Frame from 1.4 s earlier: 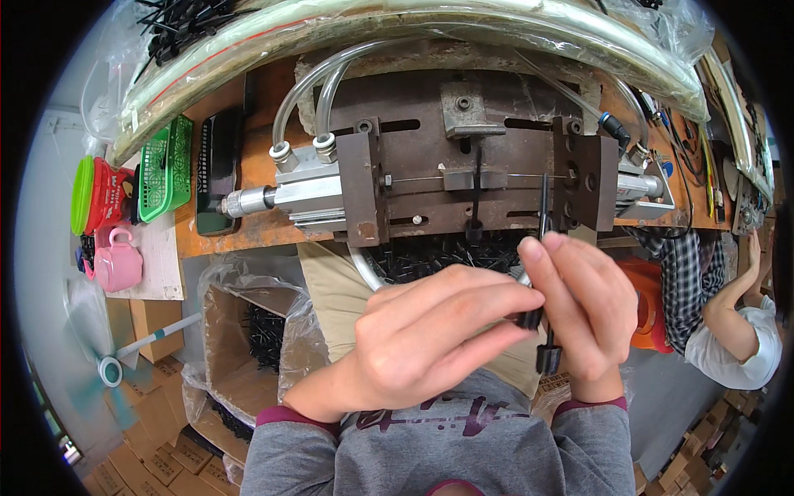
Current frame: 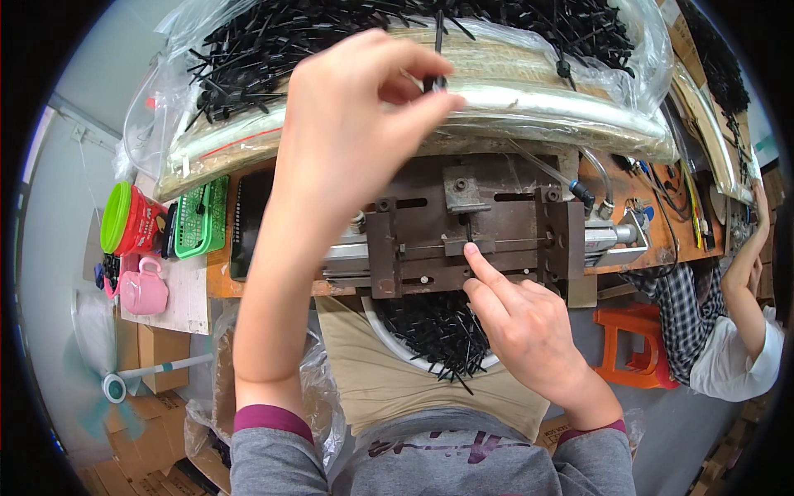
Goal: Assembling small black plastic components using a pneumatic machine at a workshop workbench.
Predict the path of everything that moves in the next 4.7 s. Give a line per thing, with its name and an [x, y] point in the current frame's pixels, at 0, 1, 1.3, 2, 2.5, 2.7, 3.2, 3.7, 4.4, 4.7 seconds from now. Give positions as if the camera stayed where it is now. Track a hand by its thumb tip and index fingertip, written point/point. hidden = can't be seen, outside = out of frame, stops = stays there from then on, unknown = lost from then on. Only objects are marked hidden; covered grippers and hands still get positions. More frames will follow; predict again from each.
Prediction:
black plastic stem with head: [438, 60] [355, 277] [376, 269] [454, 245] [473, 232] [475, 231] hidden hidden hidden hidden
black plastic stem with head: hidden hidden hidden hidden hidden hidden [506, 322] [517, 279] [473, 238] [474, 258]
black plastic stem with head: hidden hidden hidden hidden hidden hidden hidden hidden [566, 320] [521, 318]
bunch of black plastic stems: hidden hidden hidden hidden [477, 12] outside [503, 254] [562, 258] hidden hidden
left hand: [444, 98]/[434, 71] [388, 348]/[361, 327] [404, 342]/[386, 318] [466, 316]/[463, 296] [479, 305]/[476, 288] [479, 304]/[475, 287] [482, 330]/[485, 277] [478, 341]/[495, 318] [479, 311]/[480, 286] [511, 374]/[516, 335]
right hand: [483, 313]/[481, 293] [281, 45]/[276, 16] [346, 26]/[322, 5] [473, 45]/[424, 3] [472, 23]/[475, 12] [517, 7]/[521, 5] [513, 289]/[501, 247] [518, 282]/[507, 280] [554, 296]/[556, 262] [527, 301]/[526, 264]

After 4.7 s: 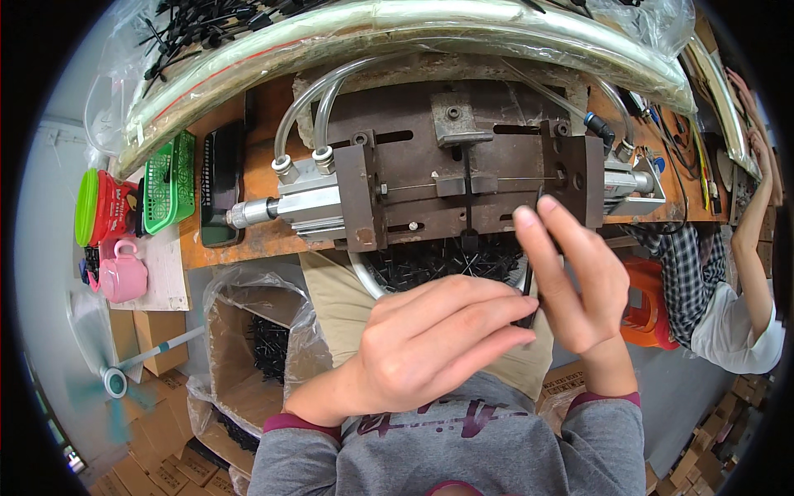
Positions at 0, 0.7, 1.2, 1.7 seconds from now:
black plastic stem with head: [530, 275] [466, 177] hidden hidden
black plastic stem with head: hidden [591, 238] [432, 224] [395, 227]
black plastic stem with head: hidden hidden [493, 196] [467, 175]
left hand: [518, 342]/[525, 298] [473, 260]/[471, 234] [438, 301]/[431, 273] [411, 309]/[394, 286]
right hand: [535, 254]/[534, 210] [573, 244]/[549, 232] [486, 232]/[497, 217] [477, 249]/[475, 225]

